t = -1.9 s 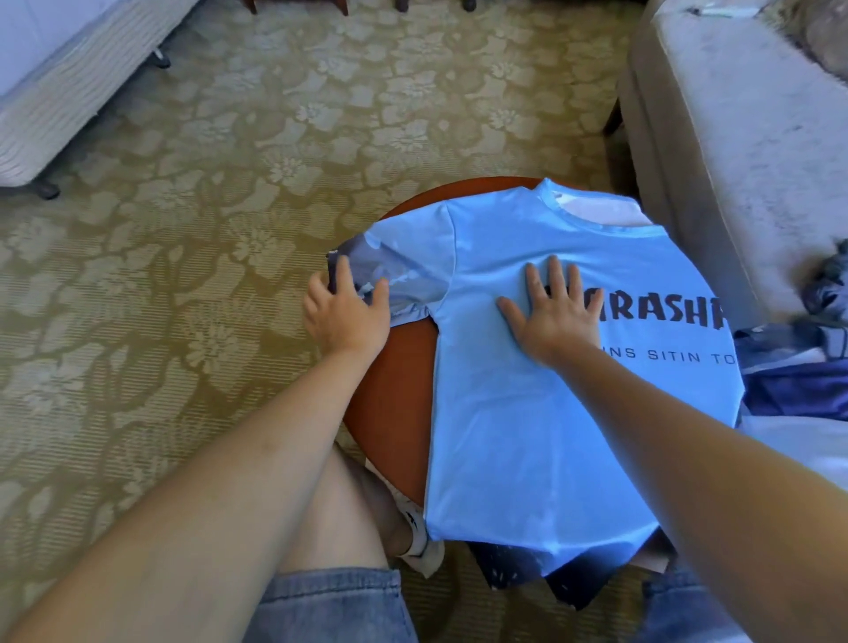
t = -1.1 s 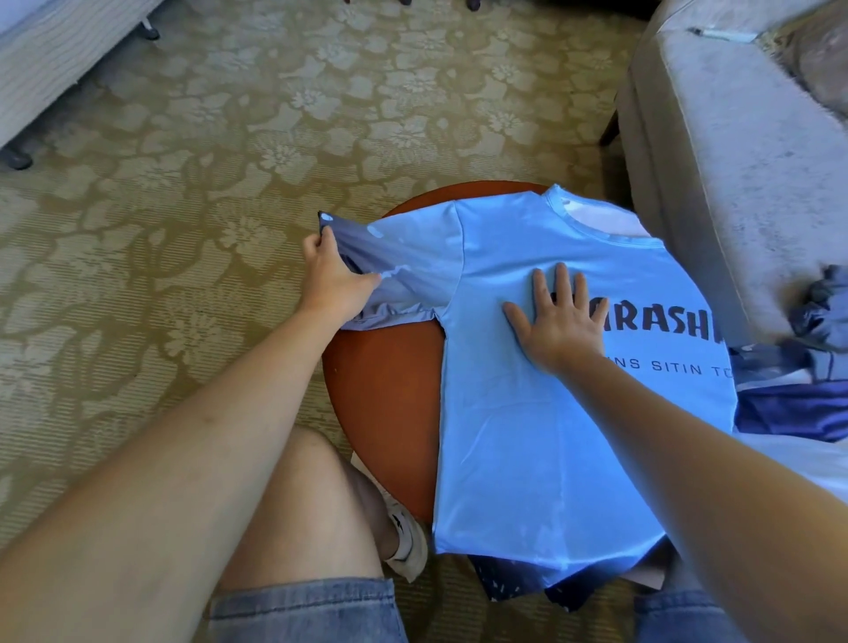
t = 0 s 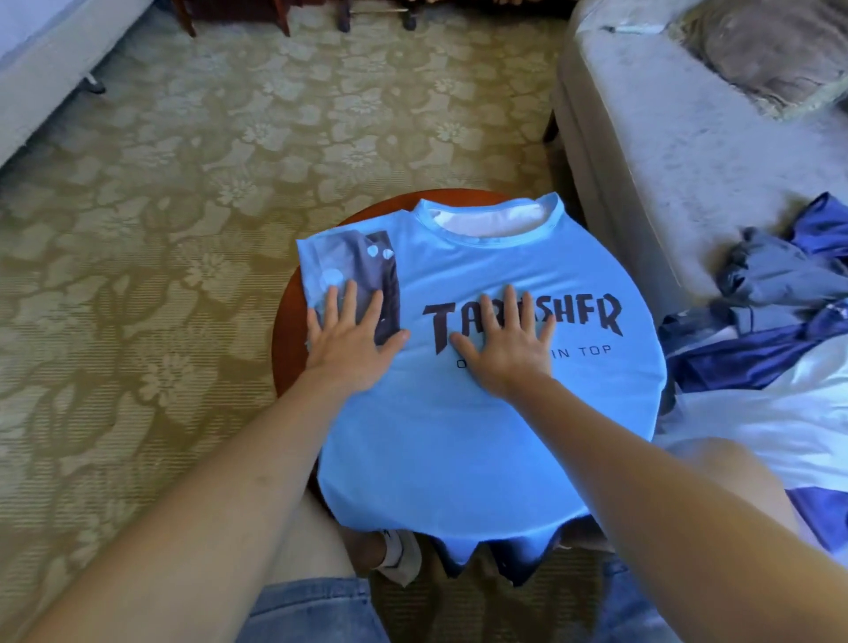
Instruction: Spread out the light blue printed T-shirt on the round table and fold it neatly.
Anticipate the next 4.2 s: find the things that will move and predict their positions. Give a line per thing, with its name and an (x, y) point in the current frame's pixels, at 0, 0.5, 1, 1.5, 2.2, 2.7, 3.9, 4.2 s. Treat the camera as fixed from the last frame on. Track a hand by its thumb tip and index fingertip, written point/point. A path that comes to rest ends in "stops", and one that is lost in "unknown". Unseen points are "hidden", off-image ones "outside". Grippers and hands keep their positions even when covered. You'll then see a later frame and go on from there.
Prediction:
light blue printed T-shirt: (488, 378) (468, 385) (457, 384) (452, 391) (456, 382) (453, 367) (454, 382) (444, 382)
left hand: (406, 330)/(377, 289) (358, 327)/(334, 285) (374, 329)/(347, 287) (362, 329)/(334, 290) (523, 320)/(503, 273) (571, 337)/(545, 291) (504, 317)/(487, 270) (531, 289)/(517, 257)
right hand: (455, 331)/(487, 291) (429, 331)/(461, 292) (459, 337)/(491, 298) (441, 348)/(471, 307) (581, 317)/(609, 294) (662, 336)/(676, 337) (568, 359)/(569, 340) (559, 352)/(568, 311)

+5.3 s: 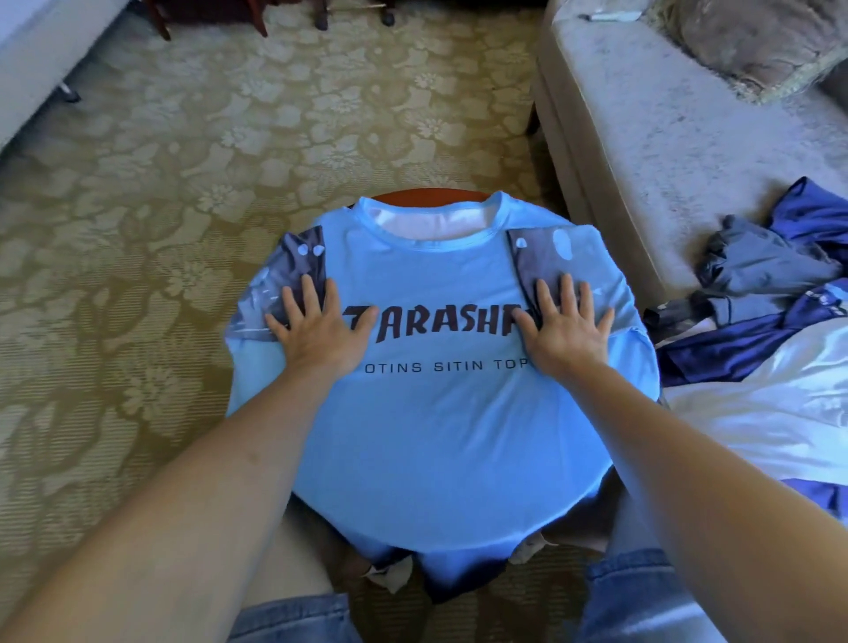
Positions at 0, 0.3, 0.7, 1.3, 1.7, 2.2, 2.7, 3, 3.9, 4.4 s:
light blue printed T-shirt: (444, 384) (444, 372) (443, 384) (445, 386) (442, 386) (447, 403) (439, 377) (440, 335) (441, 345) (463, 384)
left hand: (374, 305)/(328, 279) (383, 286)/(338, 260) (322, 339)/(277, 303) (299, 411)/(218, 380) (304, 402)/(222, 376) (230, 419)/(240, 394) (271, 253)/(265, 223) (310, 293)/(276, 241) (241, 386)/(207, 355) (300, 383)/(304, 329)
right hand: (516, 308)/(540, 281) (520, 289)/(546, 263) (581, 319)/(625, 290) (632, 359)/(677, 358) (632, 353)/(629, 361) (679, 394)/(654, 368) (622, 226)/(598, 210) (581, 266)/(580, 224) (651, 388)/(662, 364) (655, 413)/(658, 370)

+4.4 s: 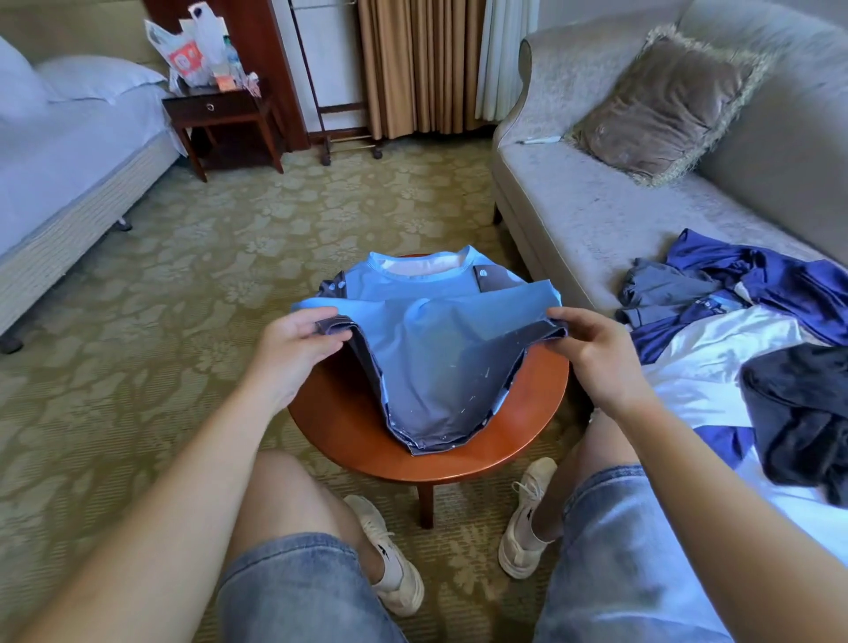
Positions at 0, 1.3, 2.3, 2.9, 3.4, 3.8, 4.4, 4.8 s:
light blue printed T-shirt: (435, 347) (437, 433) (429, 330) (428, 348) stops
left hand: (333, 346)/(336, 313) (254, 382)/(255, 391) (251, 248)/(258, 245) (346, 297)/(324, 274) (349, 347)/(319, 329) (352, 350)/(321, 336) (316, 347)/(292, 322) (315, 351)/(282, 320)
right hand: (546, 343)/(543, 317) (641, 316)/(623, 318) (590, 217)/(584, 226) (496, 273)/(513, 257) (458, 335)/(477, 316) (465, 343)/(486, 322) (466, 340)/(484, 317) (466, 338)/(483, 315)

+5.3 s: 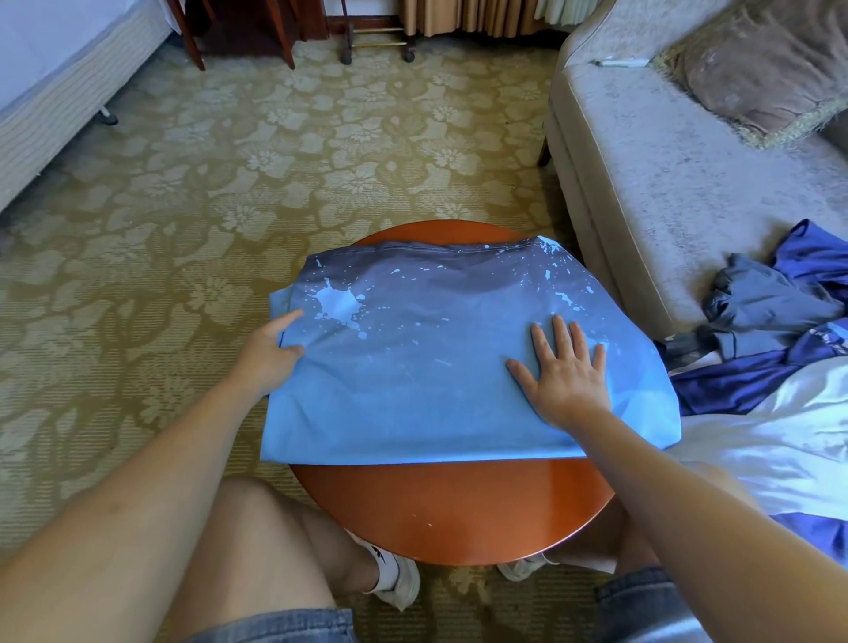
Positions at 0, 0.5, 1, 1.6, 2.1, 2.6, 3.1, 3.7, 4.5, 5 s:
light blue printed T-shirt: (464, 358) (451, 354) (437, 357) (470, 359) (457, 350) (452, 347) (454, 350) (457, 365) stops
left hand: (302, 344)/(305, 309) (262, 333)/(264, 293) (398, 293)/(391, 249) (489, 350)/(493, 340) (458, 372)/(439, 338) (458, 383)/(435, 332) (372, 340)/(331, 295) (408, 372)/(363, 338) (368, 347)/(350, 303) (365, 353)/(374, 314)
right hand: (512, 358)/(537, 322) (462, 361)/(490, 322) (537, 387)/(544, 364) (597, 400)/(603, 371) (527, 379)/(534, 397) (549, 301)/(569, 261) (520, 352)/(532, 346) (545, 354)/(591, 312) (550, 347)/(575, 292) (563, 343)/(557, 301)

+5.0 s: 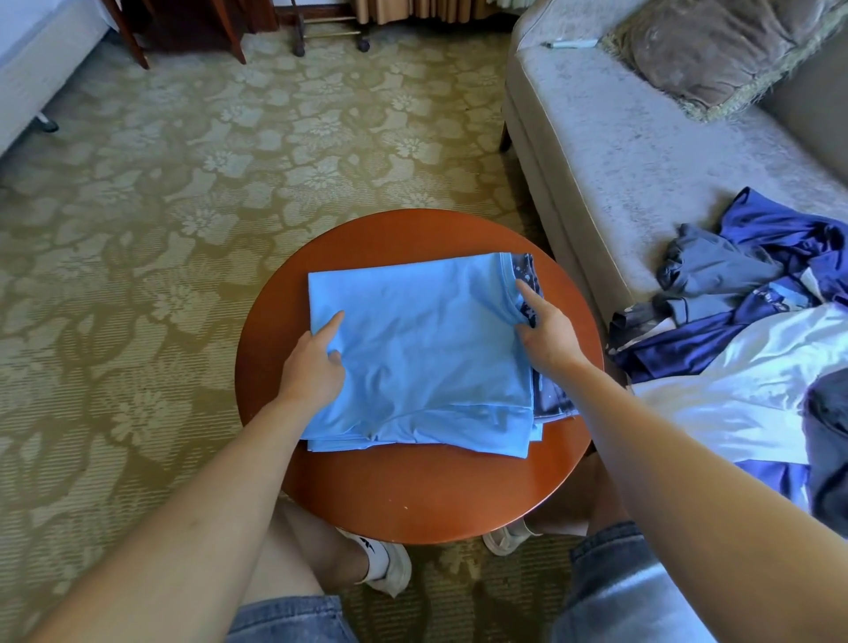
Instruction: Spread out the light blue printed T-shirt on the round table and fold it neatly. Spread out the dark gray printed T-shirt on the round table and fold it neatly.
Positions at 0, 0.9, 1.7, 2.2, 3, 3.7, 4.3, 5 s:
light blue printed T-shirt: (428, 353) (509, 383) outside outside outside stops
left hand: (333, 348)/(338, 309) (429, 332)/(404, 270) outside outside (823, 432)/(806, 384) (809, 418)/(785, 376) outside outside
right hand: (526, 322)/(517, 281) (664, 358)/(657, 311) unknown

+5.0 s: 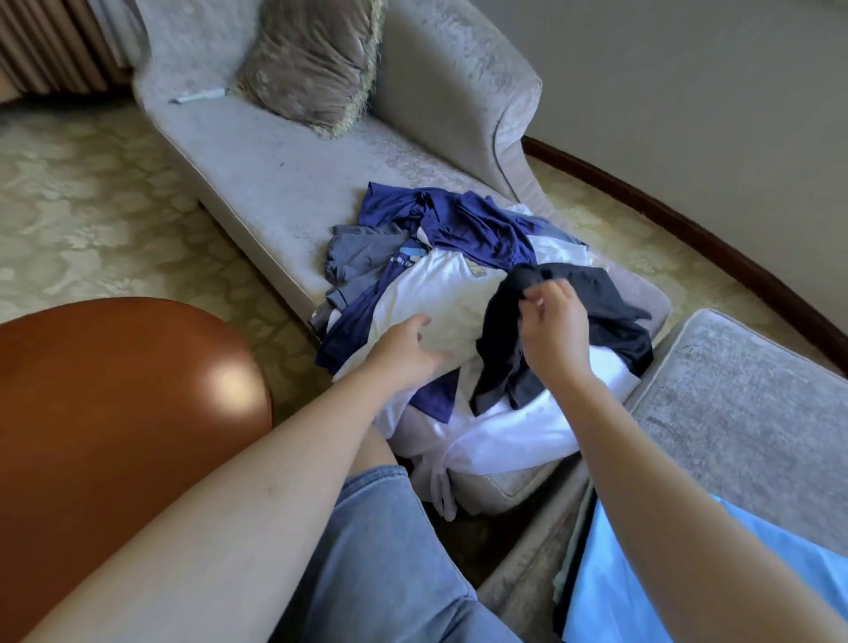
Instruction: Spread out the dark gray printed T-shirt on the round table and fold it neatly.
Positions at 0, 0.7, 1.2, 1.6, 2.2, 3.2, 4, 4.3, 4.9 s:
dark gray T-shirt: (563, 325) outside outside outside outside outside outside outside outside
left hand: (454, 350)/(428, 314) outside outside outside outside outside outside outside outside

